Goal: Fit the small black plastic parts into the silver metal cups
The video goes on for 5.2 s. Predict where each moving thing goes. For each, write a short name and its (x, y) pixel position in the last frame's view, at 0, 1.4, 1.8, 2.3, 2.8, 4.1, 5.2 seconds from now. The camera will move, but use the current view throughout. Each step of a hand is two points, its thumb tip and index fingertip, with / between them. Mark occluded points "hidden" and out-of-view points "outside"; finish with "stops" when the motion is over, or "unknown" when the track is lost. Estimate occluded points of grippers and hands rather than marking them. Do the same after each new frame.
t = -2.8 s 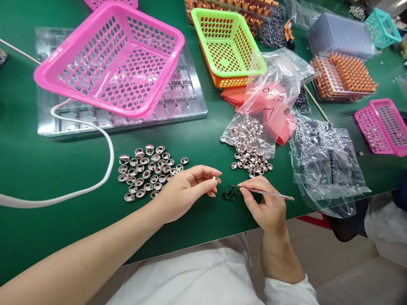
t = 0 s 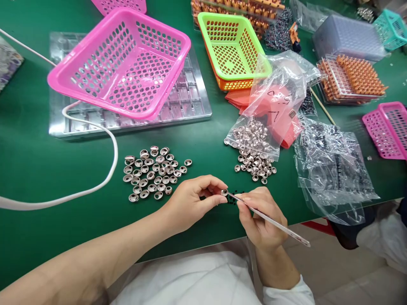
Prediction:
metal tweezers: (268, 219) (256, 233) (258, 233) (265, 226) (262, 225) (264, 223) (262, 218)
right hand: (240, 205)/(244, 202) (235, 208)/(235, 211) (236, 207)/(235, 209) (239, 207)/(242, 206) (238, 206)/(238, 206) (238, 207)/(239, 206) (236, 205)/(236, 204)

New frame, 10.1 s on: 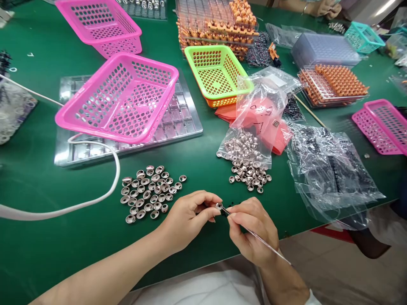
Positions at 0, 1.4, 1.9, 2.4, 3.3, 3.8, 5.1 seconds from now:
metal tweezers: (256, 236) (249, 241) (252, 232) (255, 224) (260, 228) (256, 233) (257, 230)

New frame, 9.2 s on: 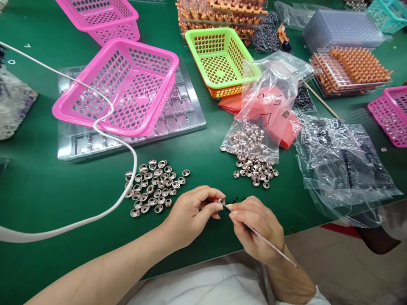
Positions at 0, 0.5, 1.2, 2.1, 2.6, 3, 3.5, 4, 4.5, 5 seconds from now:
metal tweezers: (261, 236) (264, 235) (263, 233) (261, 239) (264, 237) (263, 235) (257, 246) (255, 243) (285, 242) (256, 250)
silver metal cup: (222, 202) (223, 201) (223, 200) (223, 199) (223, 199) (223, 200) (222, 201) (222, 200) (224, 201) (228, 211)
left hand: (221, 203)/(226, 203) (223, 203)/(227, 201) (224, 203)/(227, 201) (223, 202)/(227, 200) (222, 202)/(227, 199) (223, 201)/(227, 199) (219, 201)/(226, 201) (223, 203)/(228, 202) (224, 204)/(229, 200) (226, 213)/(232, 209)
right hand: (237, 218)/(231, 218) (238, 217)/(235, 217) (237, 216)/(235, 215) (237, 216)/(233, 217) (238, 217)/(235, 216) (237, 217)/(235, 216) (238, 223)/(228, 221) (236, 221)/(229, 221) (256, 222)/(251, 219) (238, 220)/(231, 219)

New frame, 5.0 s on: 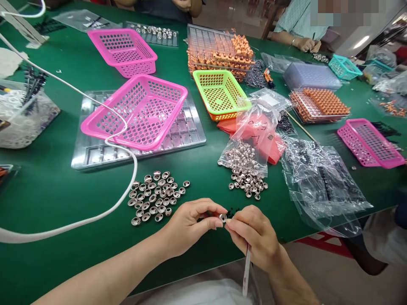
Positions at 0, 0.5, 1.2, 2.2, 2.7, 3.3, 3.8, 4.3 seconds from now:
metal tweezers: (248, 254) (245, 259) (246, 268) (247, 268) (244, 265) (283, 227) (276, 230) (297, 213)
silver metal cup: (223, 219) (224, 224) (225, 228) (225, 230) (224, 226) (222, 219) hidden hidden
left hand: (222, 220)/(227, 217) (222, 225)/(229, 225) (220, 227)/(229, 228) (222, 230)/(230, 232) (222, 229)/(229, 229) (225, 224)/(226, 218) (182, 196)/(182, 196) (220, 195)/(218, 187)
right hand: (233, 228)/(227, 226) (234, 236)/(225, 229) (234, 242)/(223, 237) (236, 245)/(224, 238) (231, 238)/(222, 235) (257, 209)/(259, 209) (253, 211)/(254, 211) (277, 206)/(279, 200)

